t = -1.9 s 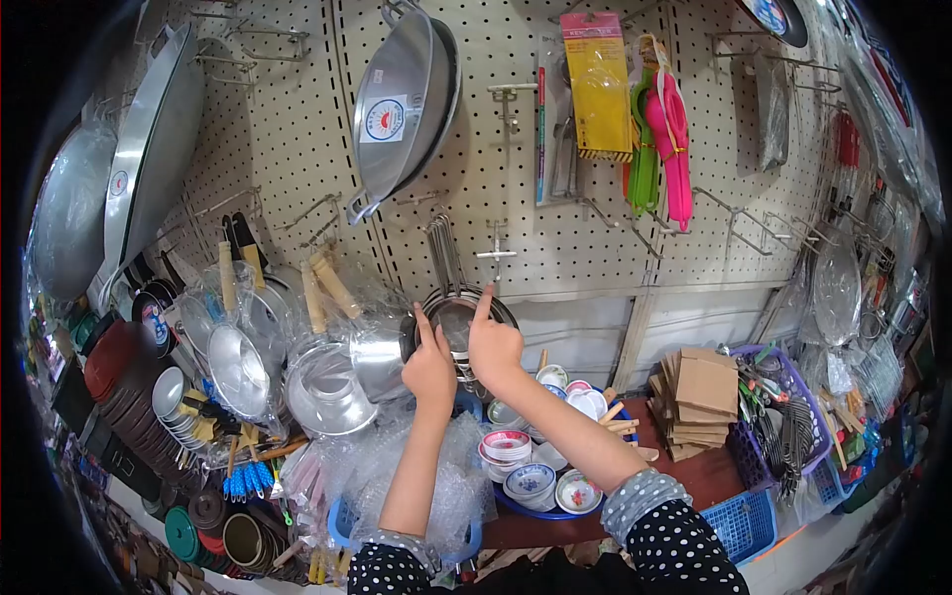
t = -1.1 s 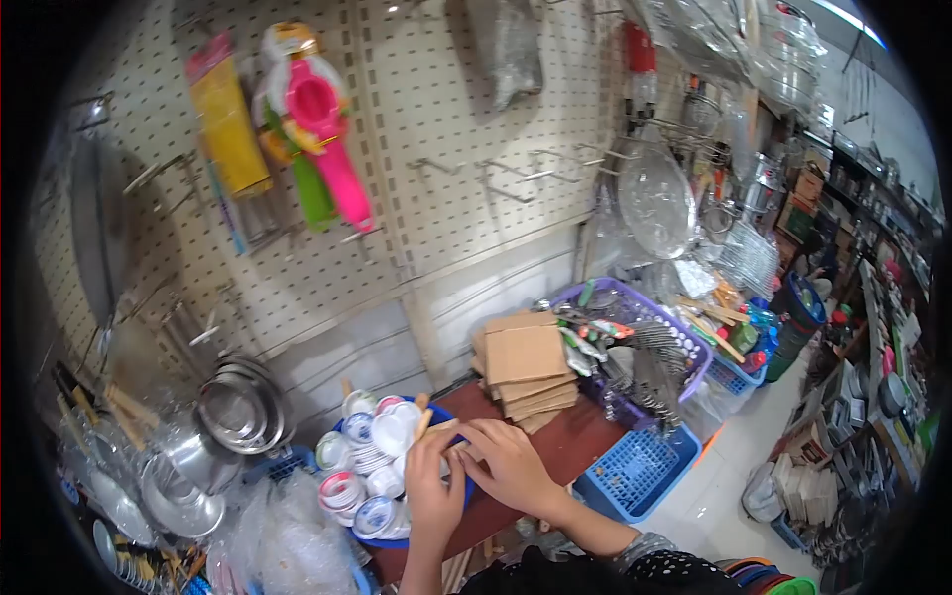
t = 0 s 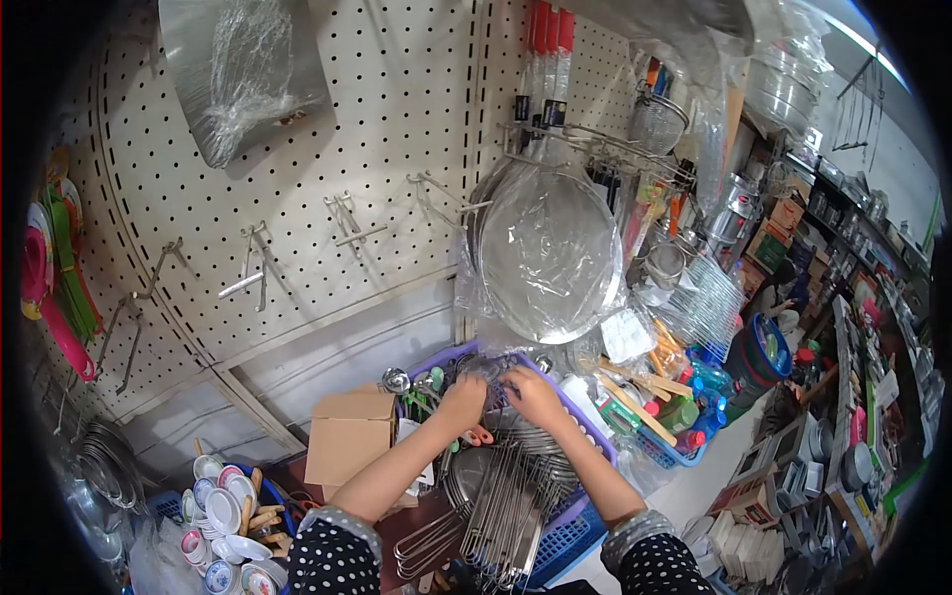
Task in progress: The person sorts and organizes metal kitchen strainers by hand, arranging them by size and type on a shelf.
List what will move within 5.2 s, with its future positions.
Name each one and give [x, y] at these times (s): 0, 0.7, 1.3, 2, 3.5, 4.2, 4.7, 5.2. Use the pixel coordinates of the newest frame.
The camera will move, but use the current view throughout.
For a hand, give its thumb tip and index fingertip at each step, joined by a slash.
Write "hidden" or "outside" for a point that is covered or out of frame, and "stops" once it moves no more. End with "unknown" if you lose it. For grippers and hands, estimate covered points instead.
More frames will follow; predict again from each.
small steel mesh strainer: [486, 378] [484, 382] [512, 399] [421, 551] [93, 510] [94, 480] stops
left hand: [477, 404]/[478, 386] [471, 401]/[465, 370] [494, 409]/[496, 379] [399, 536]/[396, 534] unknown
right hand: [509, 391]/[502, 378] [505, 383]/[488, 362] [535, 408]/[528, 386] [440, 542]/[438, 528] unknown

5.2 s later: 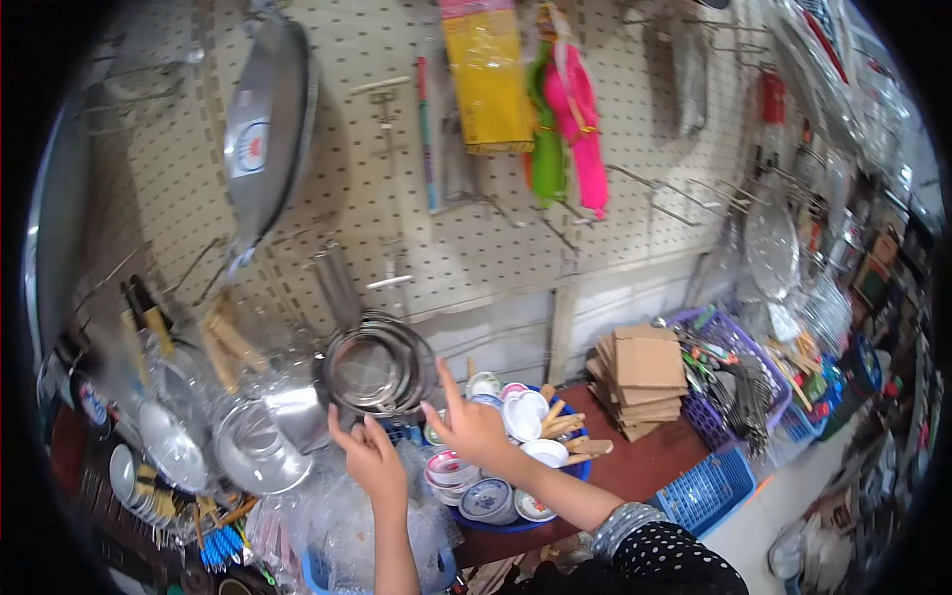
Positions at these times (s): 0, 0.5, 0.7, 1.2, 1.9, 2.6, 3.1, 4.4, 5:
left hand: [367, 419]/[331, 406] [591, 476]/[592, 460] [677, 465]/[680, 447] [784, 418]/[784, 404] [735, 396]/[733, 390] [734, 409]/[728, 398] [742, 405]/[736, 389] [740, 387]/[726, 374] [727, 362]/[724, 360]
right hand: [425, 410]/[445, 362] [599, 469]/[599, 455] [688, 456]/[687, 445] [787, 408]/[785, 402] [757, 404]/[744, 388] [750, 403]/[747, 395] [735, 409]/[729, 397] [732, 398]/[721, 384] [728, 386]/[716, 373]

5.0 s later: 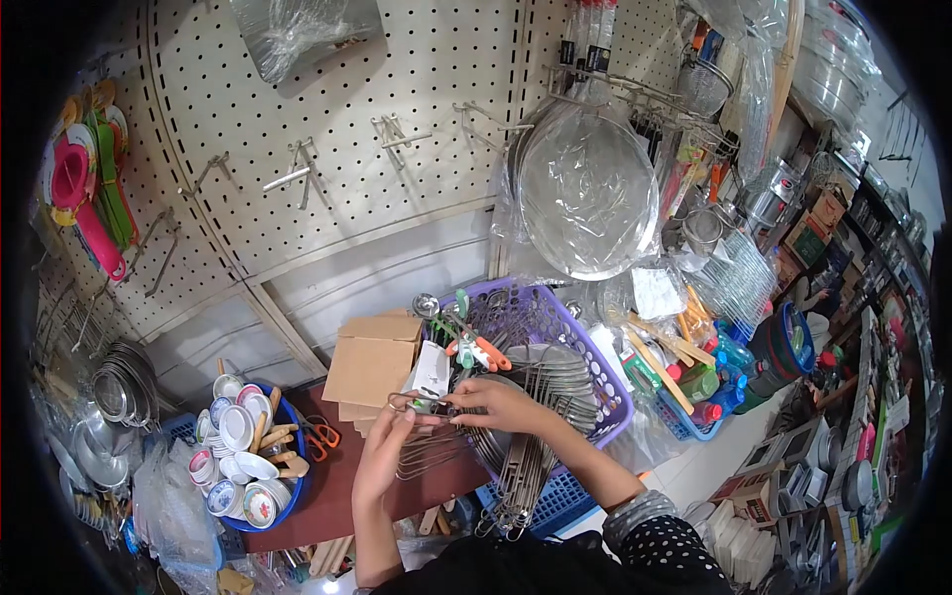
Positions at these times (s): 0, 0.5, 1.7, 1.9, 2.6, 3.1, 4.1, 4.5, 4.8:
long-handled mesh skimmer with label: hidden [547, 365] [562, 358] [568, 359] [574, 379] [495, 464] [294, 461] [303, 433] [308, 422]
left hand: [409, 409]/[421, 398] [453, 427]/[438, 399] [541, 381]/[539, 354] [547, 378]/[540, 354] [546, 384]/[544, 373] [445, 436]/[439, 437] [255, 433]/[254, 436] [262, 398]/[258, 403] [267, 384]/[267, 389]
right hand: [457, 425]/[444, 401] [552, 406]/[536, 398] [589, 376]/[584, 352] [598, 376]/[595, 354] [602, 377]/[600, 362] [526, 409]/[526, 394] [308, 418]/[312, 414] [319, 386]/[326, 382] [322, 368]/[331, 364]

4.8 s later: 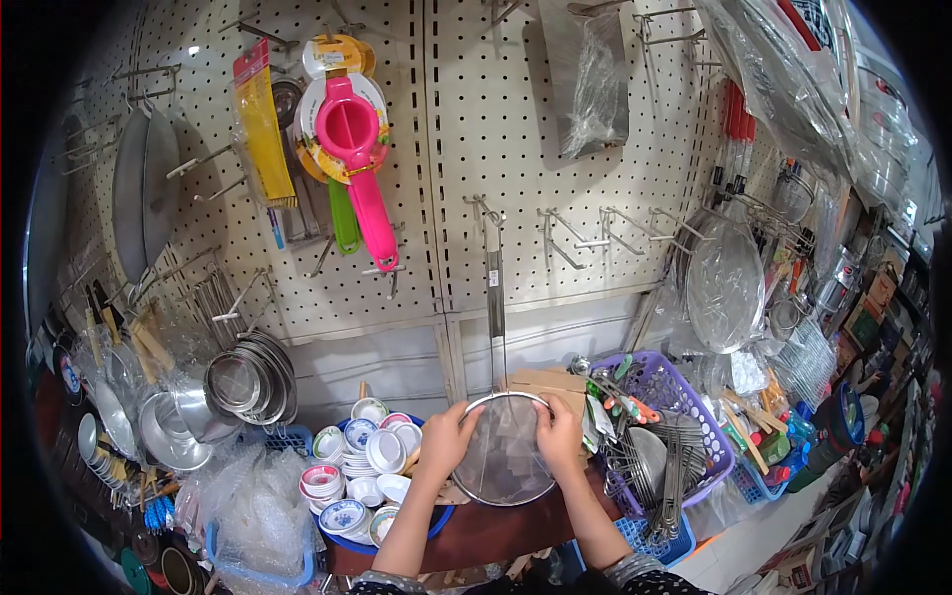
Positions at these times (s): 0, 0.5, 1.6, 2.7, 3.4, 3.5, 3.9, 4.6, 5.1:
long-handled mesh skimmer with label: [503, 449] [489, 395] [484, 369] stops
long-handled steel mesh skimmer: hidden hidden hidden [678, 427] [680, 421] [687, 418] [705, 422] [724, 454] [579, 465]
left hand: [482, 409]/[469, 415] [469, 359]/[456, 366] [517, 408]/[513, 400] [665, 450]/[672, 435] [667, 434]/[665, 413] [670, 434]/[670, 410] [681, 427]/[685, 413] [698, 431]/[690, 430] [546, 435]/[527, 445]
right hand: [537, 402]/[540, 399] [517, 354]/[520, 351] [537, 416]/[542, 394] [690, 428]/[682, 411] [696, 430]/[693, 414] [704, 433]/[704, 416] [719, 434]/[725, 415] [746, 430]/[747, 427] [601, 426]/[607, 413]

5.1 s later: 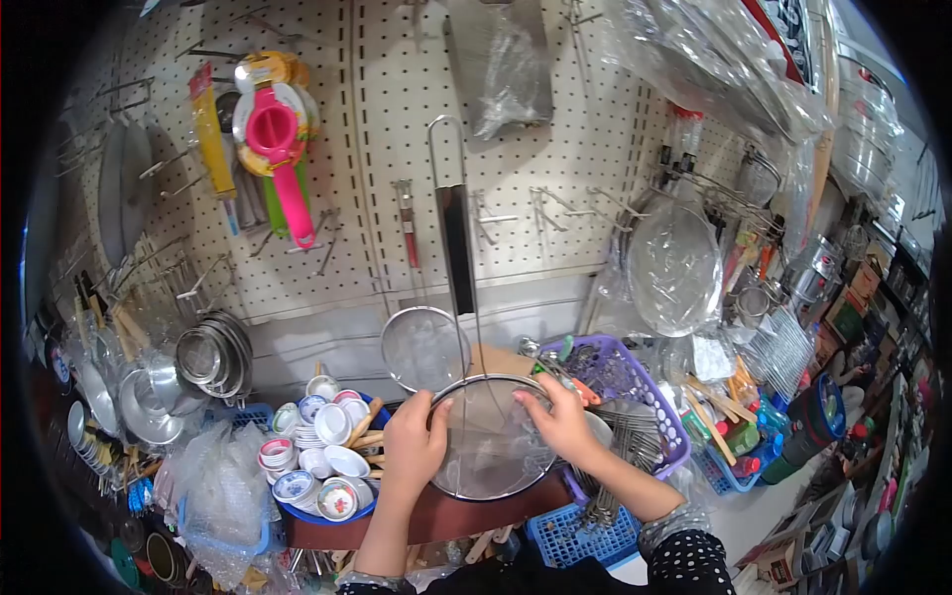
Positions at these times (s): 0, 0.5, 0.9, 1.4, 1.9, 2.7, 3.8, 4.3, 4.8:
long-handled steel mesh skimmer: [489, 437] [437, 442] [441, 429] [442, 407] [431, 363] [428, 351] [418, 361] stops
left hand: [450, 403]/[433, 412] [403, 401]/[387, 409] [409, 394]/[395, 401] [411, 375]/[398, 382] [403, 335]/[393, 339] [395, 331]/[385, 327] [384, 333]/[376, 326] [387, 340]/[382, 335] [385, 335]/[377, 328]
right hand: [517, 400]/[525, 388] [460, 401]/[467, 389] [459, 388]/[468, 383] [454, 370]/[466, 370] [441, 332]/[453, 334] [447, 319]/[464, 310] [449, 349]/[446, 331] [447, 348]/[455, 329] [447, 348]/[452, 307]

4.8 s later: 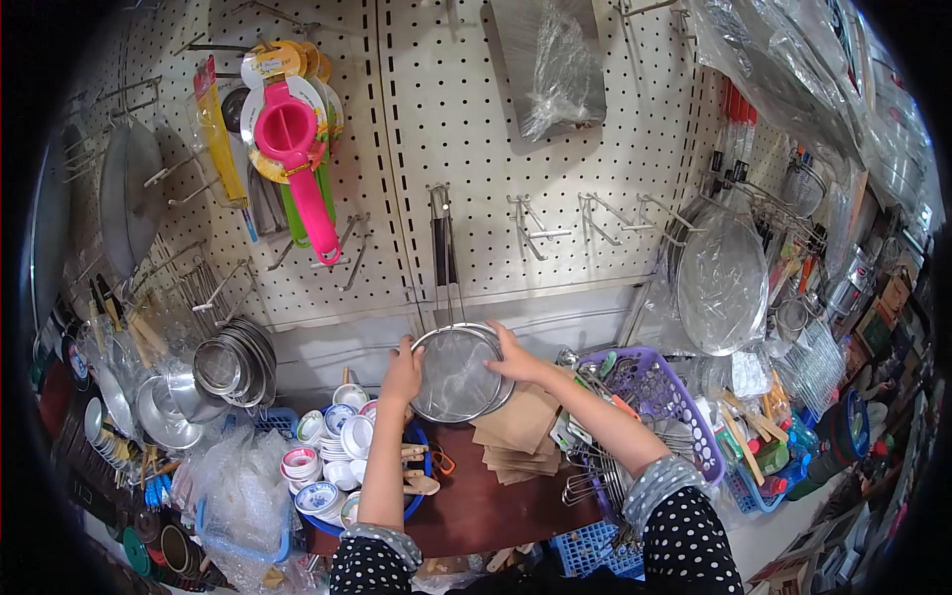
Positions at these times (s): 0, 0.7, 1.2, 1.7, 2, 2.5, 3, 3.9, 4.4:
long-handled steel mesh skimmer: hidden hidden hidden hidden [677, 437] [667, 424] [689, 412] [526, 447] [463, 498]
left hand: [418, 347]/[409, 338] [420, 350]/[410, 346] [423, 344]/[397, 344] [599, 392]/[600, 372] [671, 419]/[668, 411] [648, 420]/[653, 412] [661, 406]/[659, 401] [489, 427]/[491, 423] [414, 468]/[402, 477]
right hand: [484, 361]/[490, 318] [486, 351]/[479, 347] [478, 353]/[491, 344] [631, 392]/[627, 381] [695, 432]/[693, 424] [682, 441]/[677, 426] [714, 421]/[718, 408] [569, 473]/[569, 453] [512, 474]/[523, 477]

